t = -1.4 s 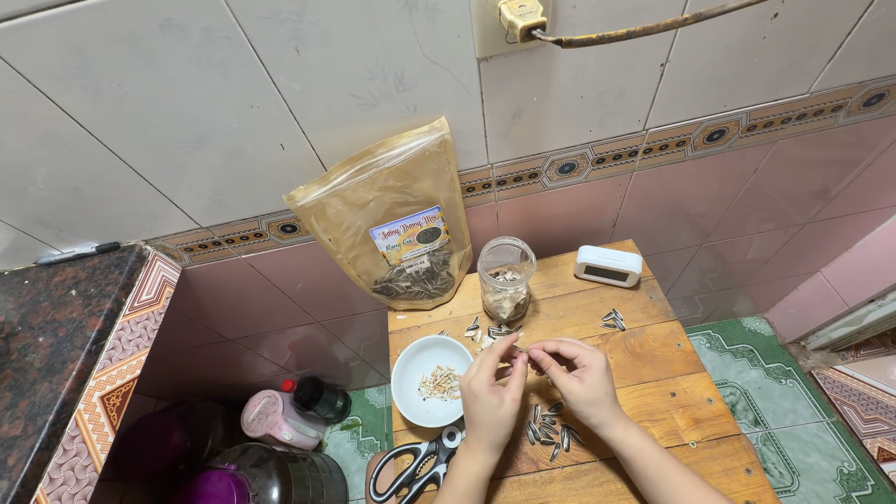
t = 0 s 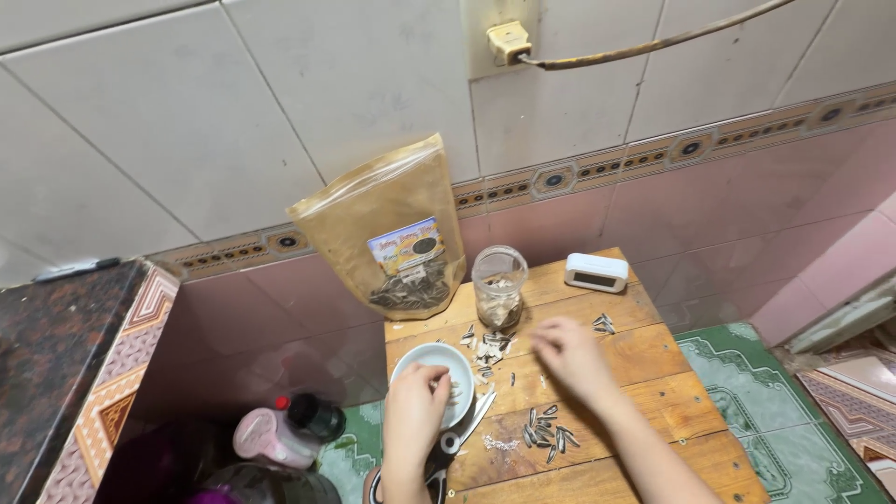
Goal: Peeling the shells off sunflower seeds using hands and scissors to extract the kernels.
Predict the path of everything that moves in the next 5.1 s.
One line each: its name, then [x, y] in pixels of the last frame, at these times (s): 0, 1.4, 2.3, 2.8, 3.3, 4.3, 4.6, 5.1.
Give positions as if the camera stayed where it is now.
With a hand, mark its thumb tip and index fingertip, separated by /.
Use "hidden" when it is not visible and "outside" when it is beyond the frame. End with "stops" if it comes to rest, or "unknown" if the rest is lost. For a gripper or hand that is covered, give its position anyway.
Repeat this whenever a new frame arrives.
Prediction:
striped sunflower seed: hidden [532, 355] [529, 358] [530, 360] [529, 363] [503, 350] [504, 349] hidden
left hand: [445, 374]/[445, 366] [530, 374]/[526, 351] [529, 367]/[530, 351] [528, 367]/[530, 354] [524, 367]/[526, 356] [499, 356]/[500, 340] [504, 360]/[500, 340] [468, 352]/[463, 333]
right hand: [537, 344]/[533, 337] [543, 351]/[530, 345] [539, 359]/[528, 365] [536, 361]/[525, 368] [537, 362]/[528, 370] [516, 357]/[505, 348] [515, 365]/[509, 348] [520, 345]/[520, 333]

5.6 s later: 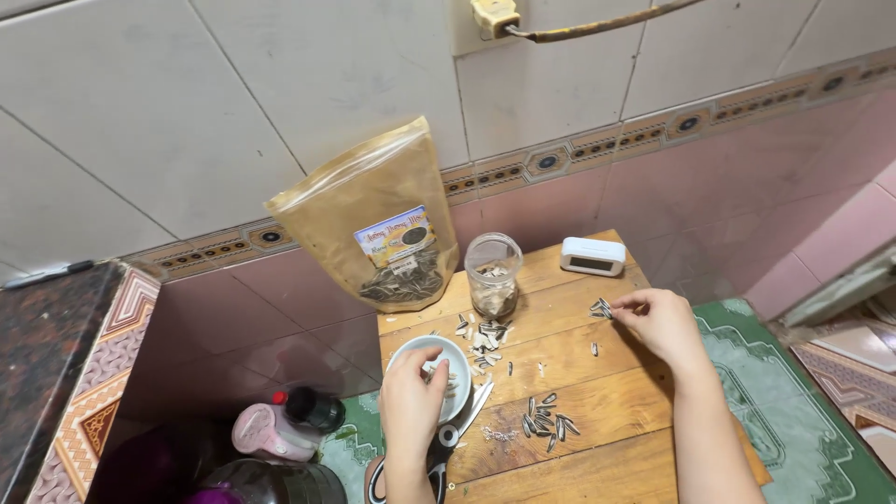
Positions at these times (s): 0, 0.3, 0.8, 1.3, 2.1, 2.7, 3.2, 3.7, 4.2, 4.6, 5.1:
striped sunflower seed: [594, 349] [587, 352] [546, 341] [525, 360] [523, 360] [524, 359] hidden hidden hidden hidden hidden
striped sunflower seed: hidden hidden hidden hidden hidden hidden hidden hidden [601, 313] [574, 309] [531, 357]
left hand: [445, 365]/[438, 351] [458, 352]/[455, 346] [508, 366]/[507, 354] [522, 367]/[524, 355] [522, 367]/[525, 356] [519, 364]/[522, 353] [456, 355]/[462, 346] [429, 354]/[430, 347] [498, 348]/[495, 332] [522, 364]/[518, 348] [530, 365]/[532, 350]
right hand: [617, 311]/[620, 301] [587, 356]/[600, 351] [554, 337]/[551, 334] [531, 359]/[522, 353] [530, 360]/[521, 366] [531, 358]/[517, 366] [519, 353]/[512, 351] [542, 330]/[538, 317] [602, 319]/[613, 310] [582, 315]/[581, 307] [539, 357]/[549, 350]

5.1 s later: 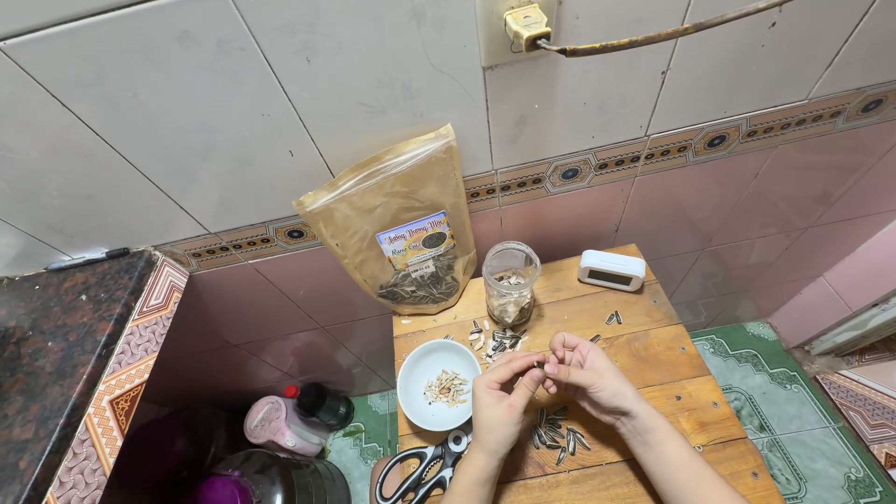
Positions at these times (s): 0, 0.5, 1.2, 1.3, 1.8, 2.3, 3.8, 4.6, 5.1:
left hand: [541, 373]/[544, 359] [536, 369]/[538, 356] [539, 369]/[541, 352] [537, 365]/[542, 350] [536, 365]/[547, 358] [530, 358]/[539, 347] [431, 379]/[436, 372] [436, 381]/[437, 376] [505, 354]/[508, 340]
right hand: [551, 365]/[562, 359] [549, 366]/[565, 361] [546, 360]/[531, 359] [547, 362]/[534, 365] [545, 367]/[535, 363] [553, 355]/[532, 357] [538, 348]/[530, 336] [527, 361]/[521, 352] [544, 360]/[538, 351]

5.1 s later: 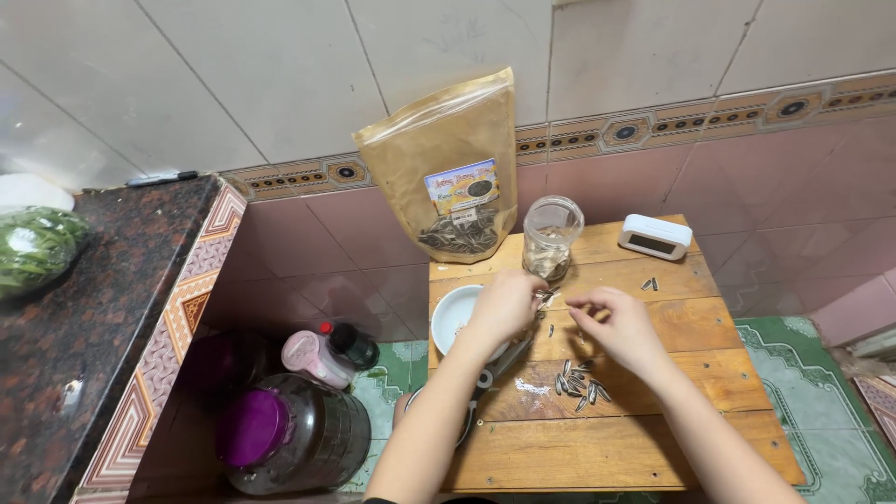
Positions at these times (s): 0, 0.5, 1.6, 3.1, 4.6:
striped sunflower seed: [628, 297] [628, 297] [624, 300] [584, 295] [575, 297]
left hand: [537, 301]/[542, 288] [485, 327]/[495, 316] [568, 316]/[568, 311] [582, 299]/[583, 289] [570, 300]/[568, 298]
right hand: [574, 311]/[569, 304] [597, 351]/[590, 341] [621, 303]/[624, 300] [590, 311]/[578, 312] [583, 310]/[579, 310]

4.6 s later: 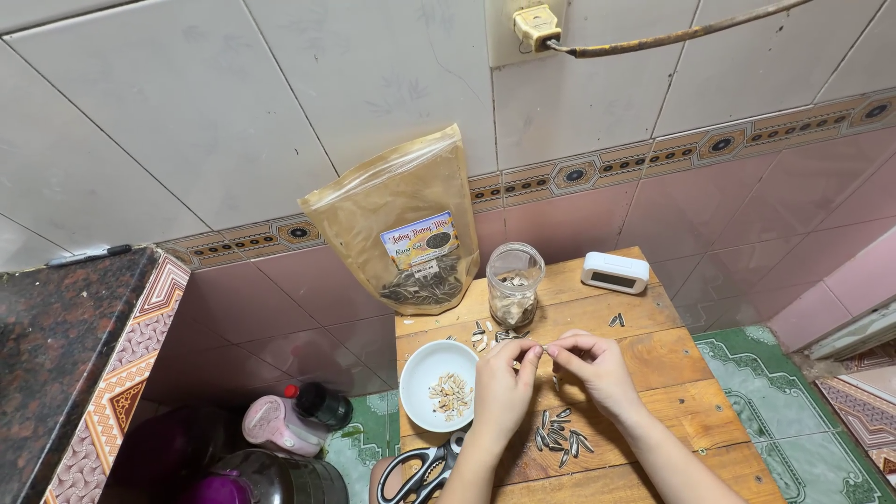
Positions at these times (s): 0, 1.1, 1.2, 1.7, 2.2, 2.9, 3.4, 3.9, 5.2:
striped sunflower seed: [543, 347] [547, 345] [547, 344] [559, 323] [527, 333] hidden hidden hidden hidden
striped sunflower seed: [613, 321] [613, 321] [613, 321] [613, 321] [613, 321] [613, 321] [618, 322] [601, 317] [549, 351]
left hand: [538, 350]/[536, 347] [541, 348]/[546, 346] [542, 347]/[546, 345] [515, 360]/[517, 348] [521, 348]/[518, 339] [563, 372]/[558, 357] [547, 364]/[544, 355] [548, 363]/[546, 357] [550, 357]/[551, 344]
right hand: [552, 354]/[549, 354] [554, 354]/[553, 342] [559, 349]/[555, 344] [565, 328]/[561, 329] [538, 331]/[534, 334] [467, 361]/[477, 354] [624, 318]/[623, 309] [604, 324]/[603, 318] [559, 354]/[548, 356]

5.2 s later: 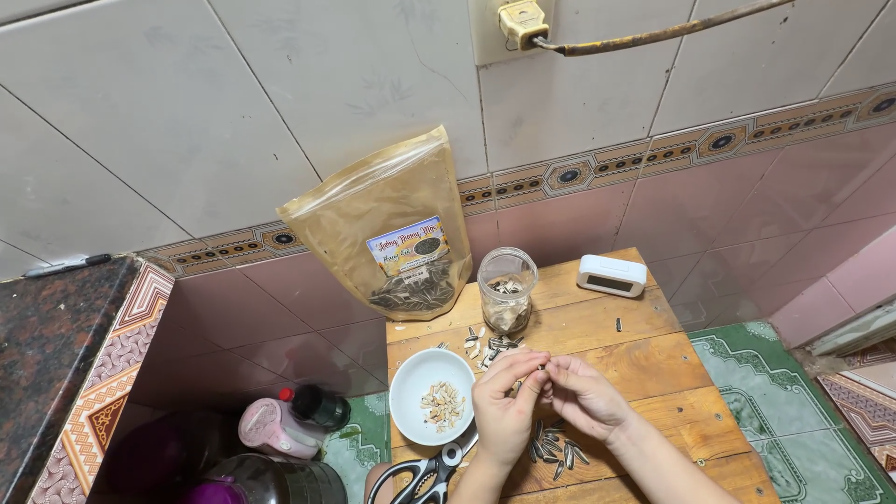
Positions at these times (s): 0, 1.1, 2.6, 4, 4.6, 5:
striped sunflower seed: [617, 325] [617, 325] [617, 325] hidden [604, 331] [548, 358]
left hand: [544, 373]/[544, 360] [514, 355]/[512, 347] [527, 356]/[537, 358] [536, 365]/[533, 363] [531, 369]/[529, 366] [537, 373]/[537, 354]
right hand: [554, 366]/[543, 368] [552, 353]/[543, 358] [548, 358]/[542, 359] [559, 335]/[554, 324] [607, 335]/[615, 331] [559, 353]/[553, 363]

